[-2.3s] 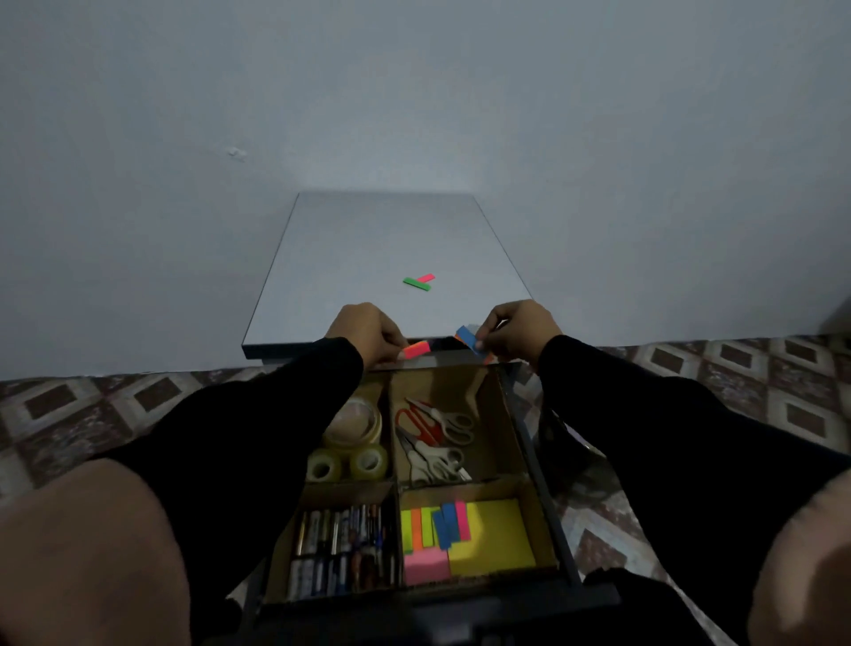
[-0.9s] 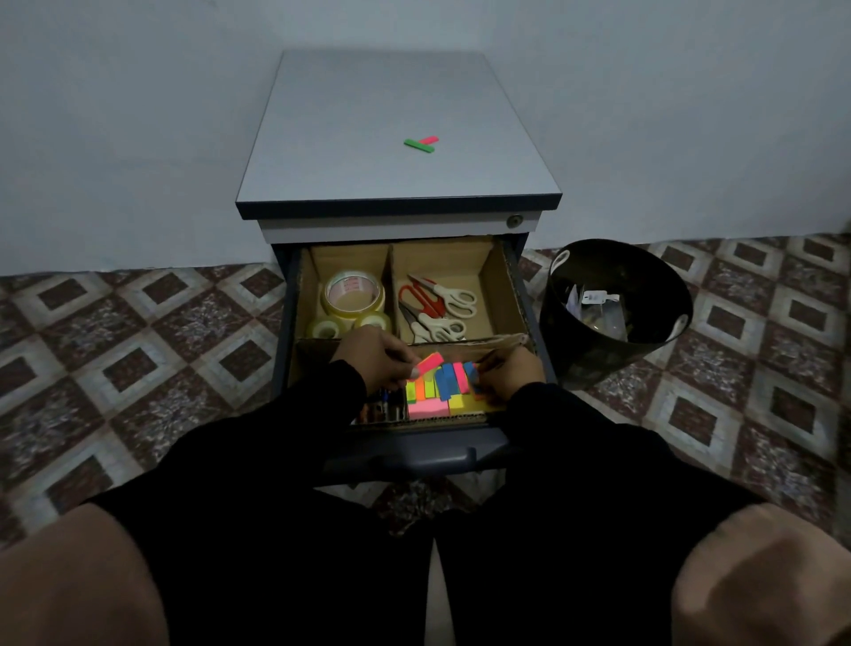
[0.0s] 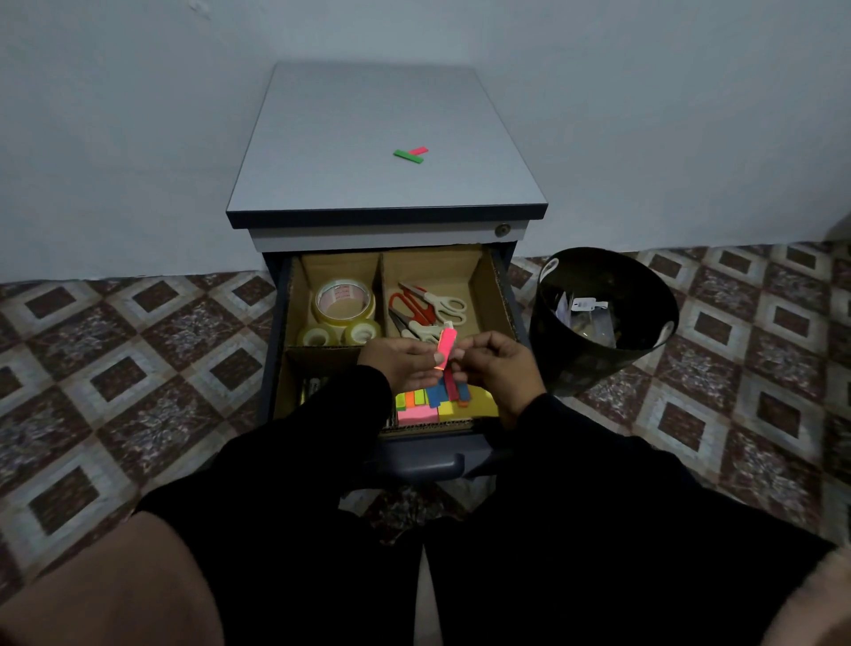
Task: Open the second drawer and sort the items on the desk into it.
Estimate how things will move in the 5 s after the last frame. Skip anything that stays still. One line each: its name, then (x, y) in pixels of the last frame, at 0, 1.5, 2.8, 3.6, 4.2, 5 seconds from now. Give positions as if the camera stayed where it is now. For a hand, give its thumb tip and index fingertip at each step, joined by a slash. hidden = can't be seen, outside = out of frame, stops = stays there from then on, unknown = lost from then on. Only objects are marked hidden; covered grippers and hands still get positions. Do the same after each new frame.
orange-red sticky note strip: (445, 348) (445, 341) (473, 383) stops
left hand: (442, 359)/(440, 356) (445, 350)/(444, 349) (410, 382)/(398, 357) (410, 387)/(399, 362) (410, 383)/(399, 362) (386, 280)/(381, 278)
right hand: (454, 355)/(459, 352) (441, 356)/(446, 358) (476, 366)/(482, 369) (483, 367)/(483, 372) (482, 367)/(484, 372) (489, 279)/(483, 277)

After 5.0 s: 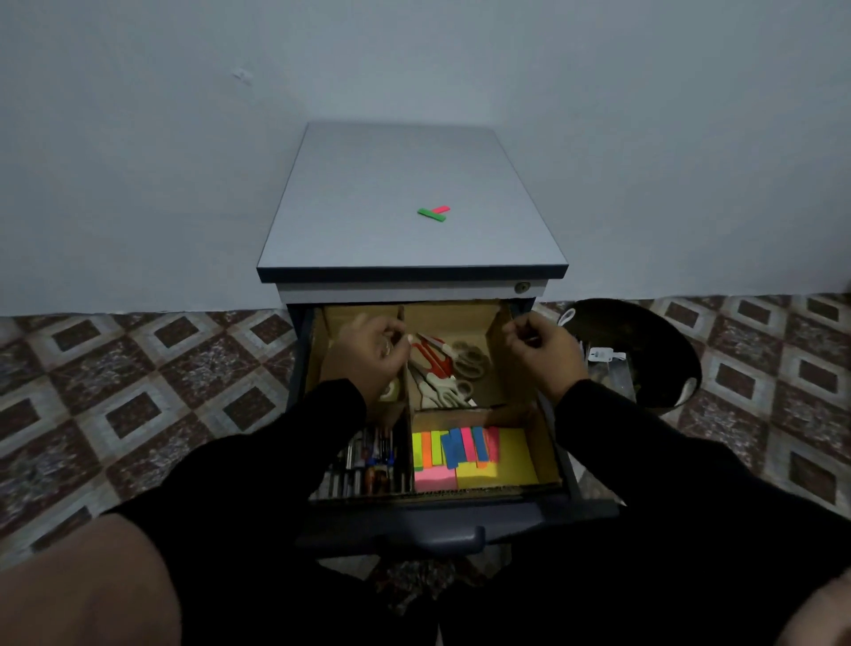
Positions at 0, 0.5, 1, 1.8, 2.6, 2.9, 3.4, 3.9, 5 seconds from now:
green sticky note strip: (431, 214) (431, 214) (434, 213) (417, 225) (443, 392) (430, 424) (430, 419) (434, 429) (465, 422)
pink sticky note strip: (441, 209) (441, 209) (439, 210) (447, 225) (499, 397) (494, 428) (487, 428) (491, 436) (490, 438)
left hand: (408, 338)/(403, 334) (402, 216)/(399, 206) (425, 204)/(429, 199) (397, 230)/(406, 226) (424, 398)/(427, 399) (413, 432)/(416, 429) (419, 427)/(421, 424) (422, 436)/(424, 434) (458, 432)/(455, 429)
right hand: (510, 338)/(504, 335) (477, 214)/(466, 209) (454, 206)/(439, 204) (462, 229)/(459, 224) (513, 414)/(520, 409) (517, 438)/(514, 444) (504, 425)/(499, 439) (513, 427)/(511, 430) (505, 425)/(511, 425)

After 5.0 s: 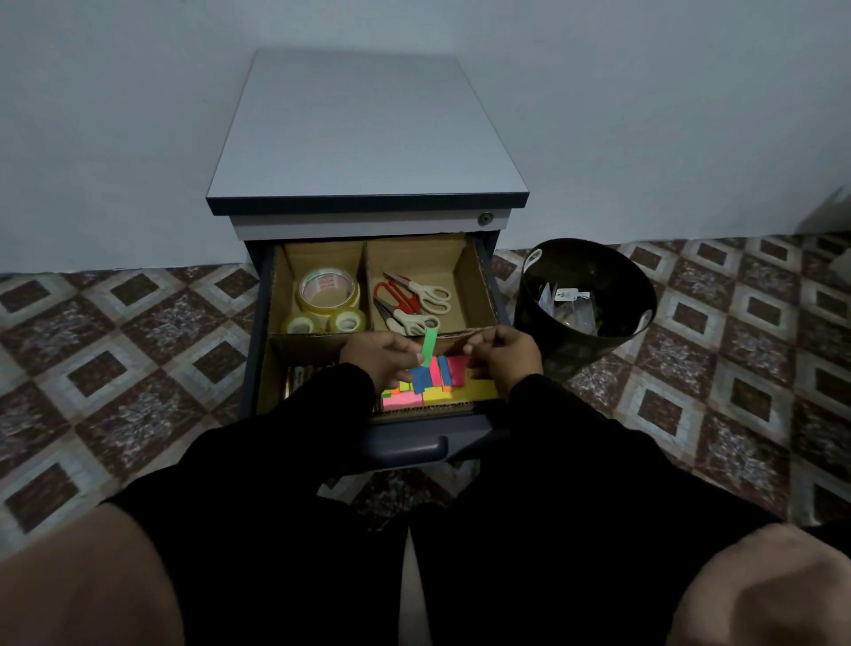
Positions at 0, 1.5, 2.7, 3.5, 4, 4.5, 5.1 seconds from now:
green sticky note strip: (428, 346) (447, 367) (444, 369) (444, 360) stops
grey drawer with cardboard dividers: (379, 352) (379, 352) (379, 352) (386, 353) (385, 355) (385, 339) (384, 310)
left hand: (422, 357)/(419, 353) (394, 365)/(389, 353) (396, 372)/(389, 352) (356, 463)/(341, 403) (350, 460)/(340, 404) (348, 419)/(338, 378) (345, 322)/(318, 319)
right hand: (469, 351)/(473, 350) (456, 366)/(452, 369) (455, 365)/(458, 367) (465, 455)/(453, 395) (463, 440)/(453, 396) (457, 413)/(447, 378) (445, 328)/(454, 299)

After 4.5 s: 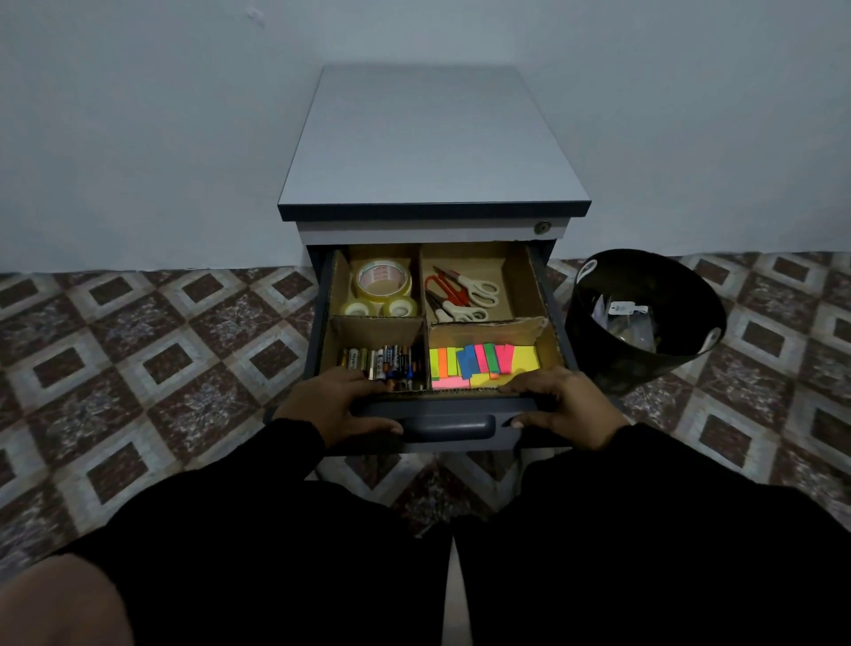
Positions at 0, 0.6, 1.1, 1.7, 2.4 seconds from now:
grey drawer with cardboard dividers: (435, 345) (433, 312) (433, 286) (434, 274) (433, 275)
left hand: (402, 422)/(390, 381) (400, 327)/(372, 322) (341, 276)/(252, 255) (343, 263)/(300, 234) (354, 280)/(308, 258)
right hand: (508, 424)/(498, 388) (497, 337)/(507, 308) (505, 270)/(593, 244) (497, 254)/(564, 243) (510, 295)/(547, 258)

